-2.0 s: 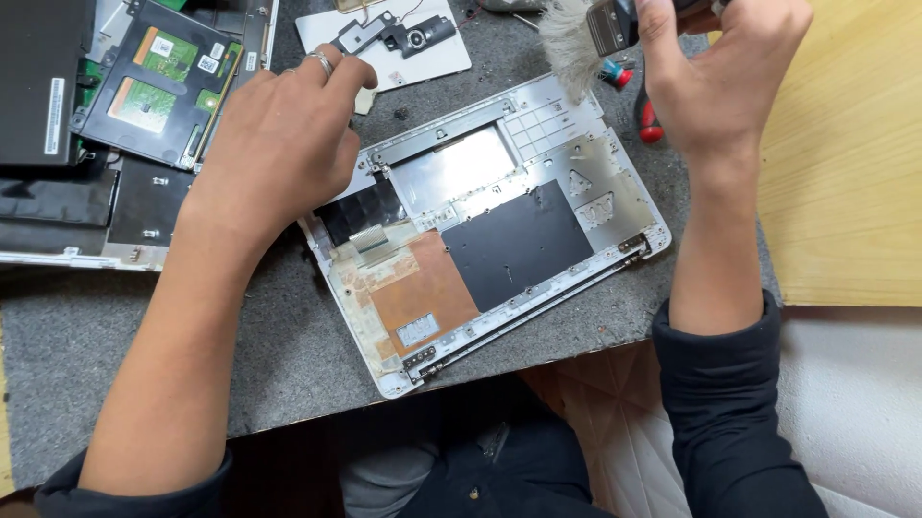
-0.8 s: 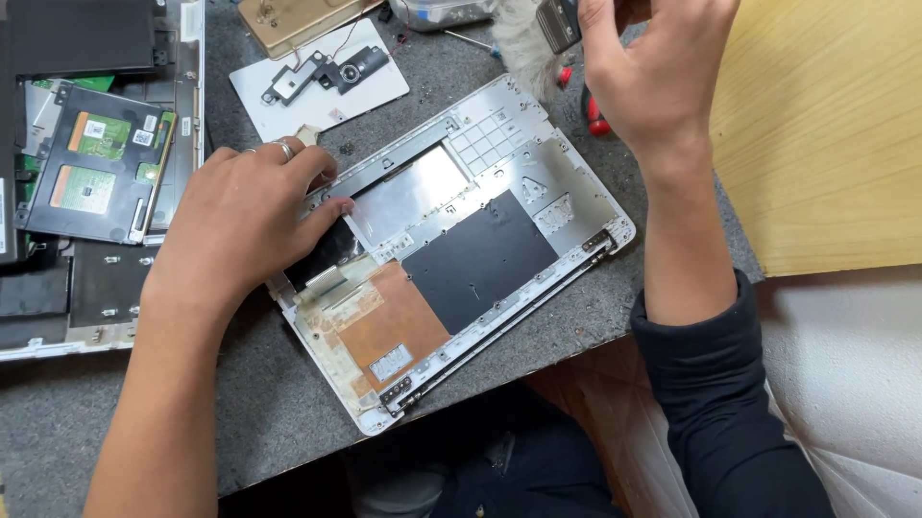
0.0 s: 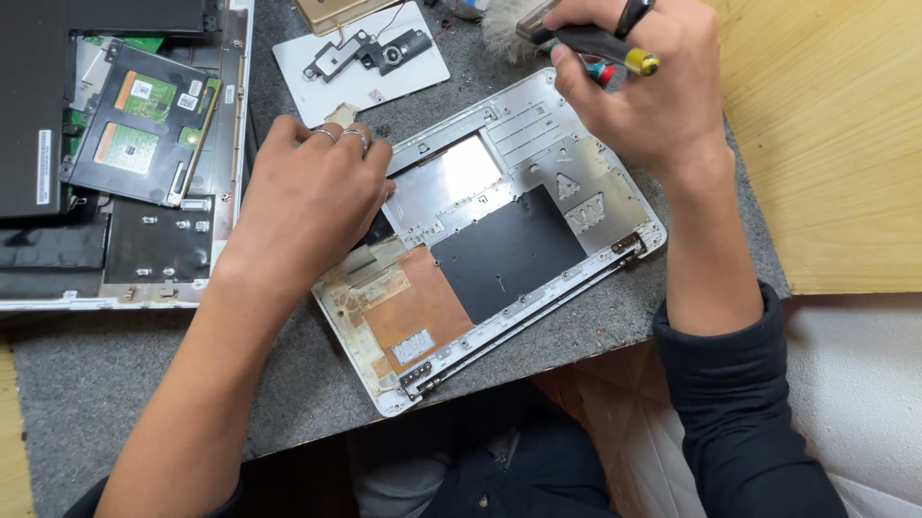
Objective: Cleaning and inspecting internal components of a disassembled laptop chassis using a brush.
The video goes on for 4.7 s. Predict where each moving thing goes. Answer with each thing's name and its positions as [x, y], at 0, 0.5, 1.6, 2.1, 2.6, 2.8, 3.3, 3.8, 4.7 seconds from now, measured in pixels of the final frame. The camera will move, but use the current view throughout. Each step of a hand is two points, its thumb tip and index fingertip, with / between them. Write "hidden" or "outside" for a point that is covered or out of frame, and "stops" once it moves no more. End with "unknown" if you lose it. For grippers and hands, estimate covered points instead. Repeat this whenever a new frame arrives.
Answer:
black-handled paintbrush with white bristles: [555, 32] [563, 19] [638, 122] [625, 120] [488, 138] [426, 147] [358, 251] [448, 263] [551, 83]
left hand: [382, 177]/[362, 158] [361, 166]/[364, 169] [401, 169]/[386, 161] [404, 176]/[387, 157] [368, 146]/[357, 121] [297, 126]/[290, 105] [220, 90]/[218, 97] [247, 107]/[243, 108] [357, 275]/[326, 238]
right hand: [554, 45]/[553, 22] [563, 37]/[565, 6] [648, 35]/[664, 91] [576, 67]/[618, 67] unknown

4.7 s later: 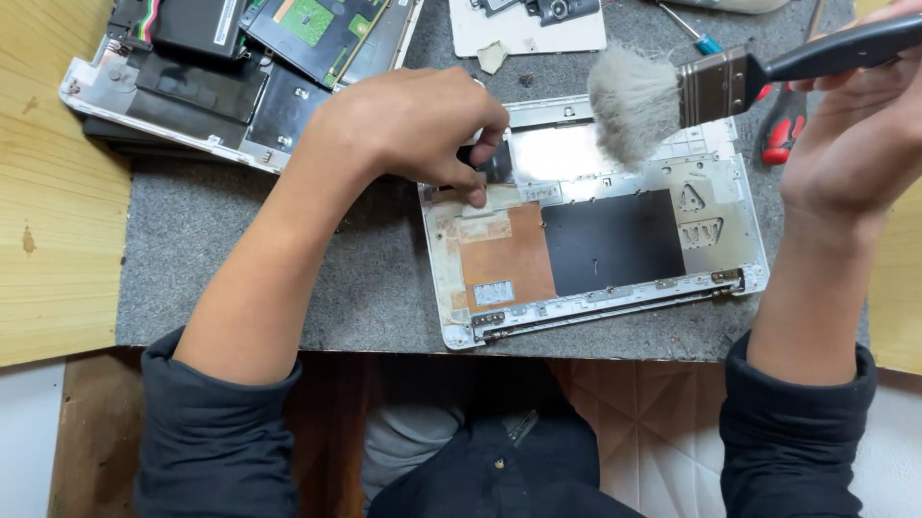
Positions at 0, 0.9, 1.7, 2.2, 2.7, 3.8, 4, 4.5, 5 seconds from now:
black-handled paintbrush with white bristles: [742, 78] [820, 47] [842, 51] [836, 56] [807, 89] [782, 101] [749, 113] [752, 139] [674, 157]
left hand: [473, 213]/[458, 167] [456, 152]/[460, 168] [470, 176]/[471, 176] [473, 184]/[462, 175] [484, 186]/[454, 172] [466, 166]/[456, 171] [473, 166]/[456, 173] [503, 168]/[449, 168] [490, 153]/[443, 159]
right hand: outside/[866, 34] outside outside outside [858, 16]/[843, 50] [919, 22]/[910, 97] [837, 46]/[801, 75] [840, 35]/[834, 89] [724, 77]/[714, 100]

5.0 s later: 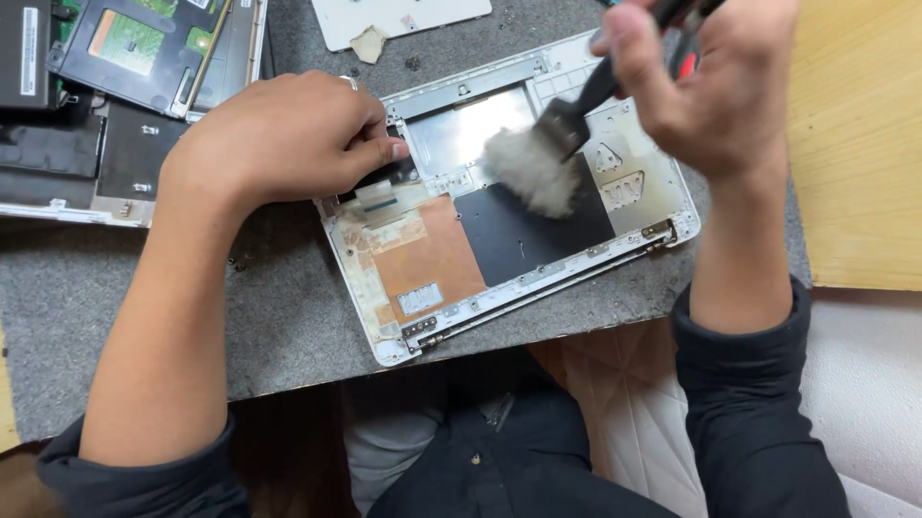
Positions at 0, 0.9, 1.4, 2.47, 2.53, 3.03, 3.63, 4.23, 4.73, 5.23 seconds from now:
black-handled paintbrush with white bristles: [573, 117] [545, 148] [419, 244] [414, 342] [377, 271] [429, 311] [468, 198] [566, 236] [631, 175] hidden
left hand: [389, 143]/[341, 158] [384, 143]/[333, 168] [388, 141]/[351, 153] [389, 129]/[360, 146] [391, 130]/[362, 145] [391, 121]/[364, 145] [395, 124]/[362, 149] [394, 120]/[356, 136] [388, 121]/[352, 135] [392, 124]/[359, 137]
right hand: [603, 21]/[601, 48] [538, 87]/[560, 90] [493, 236]/[490, 199] [507, 306]/[485, 289] [482, 282]/[466, 251] [523, 284]/[505, 250] [519, 146]/[523, 100] [573, 161]/[572, 172] [553, 91]/[533, 114] outside/[694, 20]

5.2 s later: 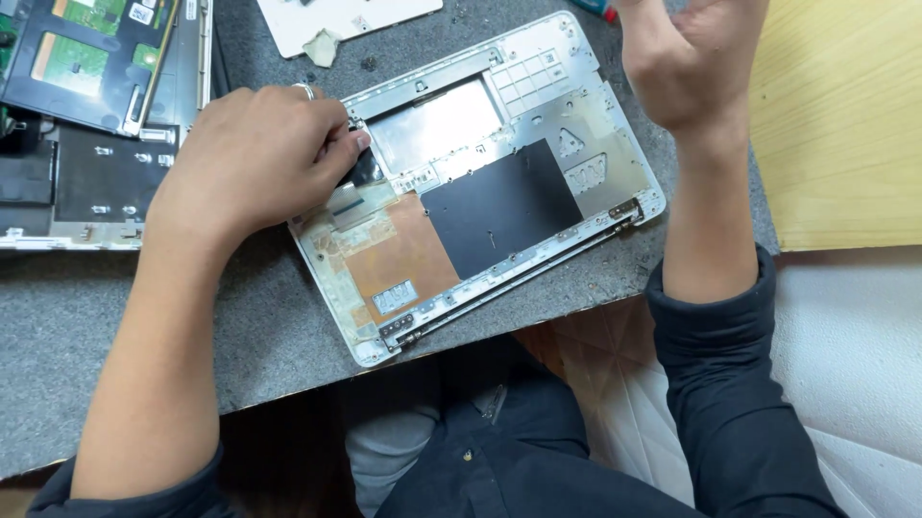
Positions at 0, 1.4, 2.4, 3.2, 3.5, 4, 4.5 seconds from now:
black-handled paintbrush with white bristles: hidden outside [618, 60] [635, 14] [654, 7] stops
left hand: [346, 138]/[314, 153] [434, 99]/[415, 59] [437, 99]/[415, 57] [437, 99]/[418, 54] [491, 97]/[488, 81] [576, 113]/[572, 107] [585, 112]/[567, 96]
right hand: outside/[631, 15] outside outside/[654, 27] outside/[667, 18] outside outside outside

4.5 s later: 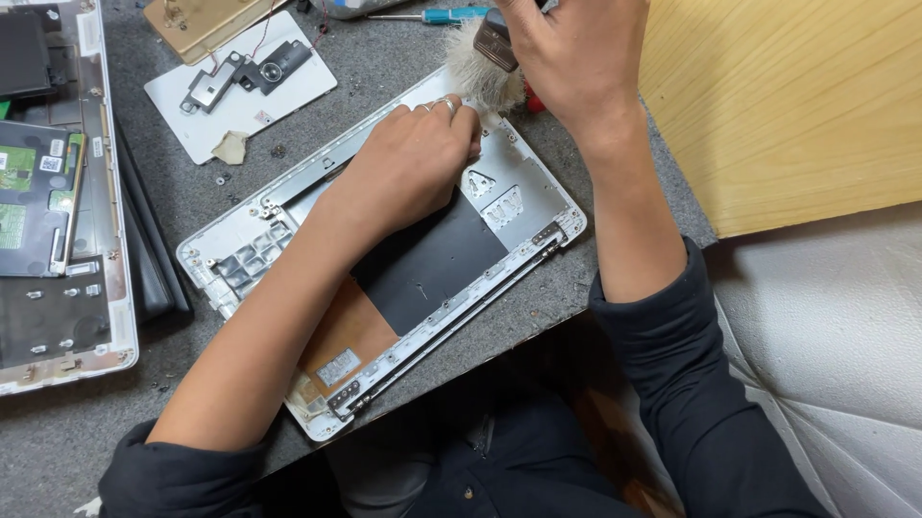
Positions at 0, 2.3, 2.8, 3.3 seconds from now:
left hand: [474, 139]/[455, 129] [473, 112]/[465, 115] [473, 117]/[475, 111] [319, 13]/[334, 25]

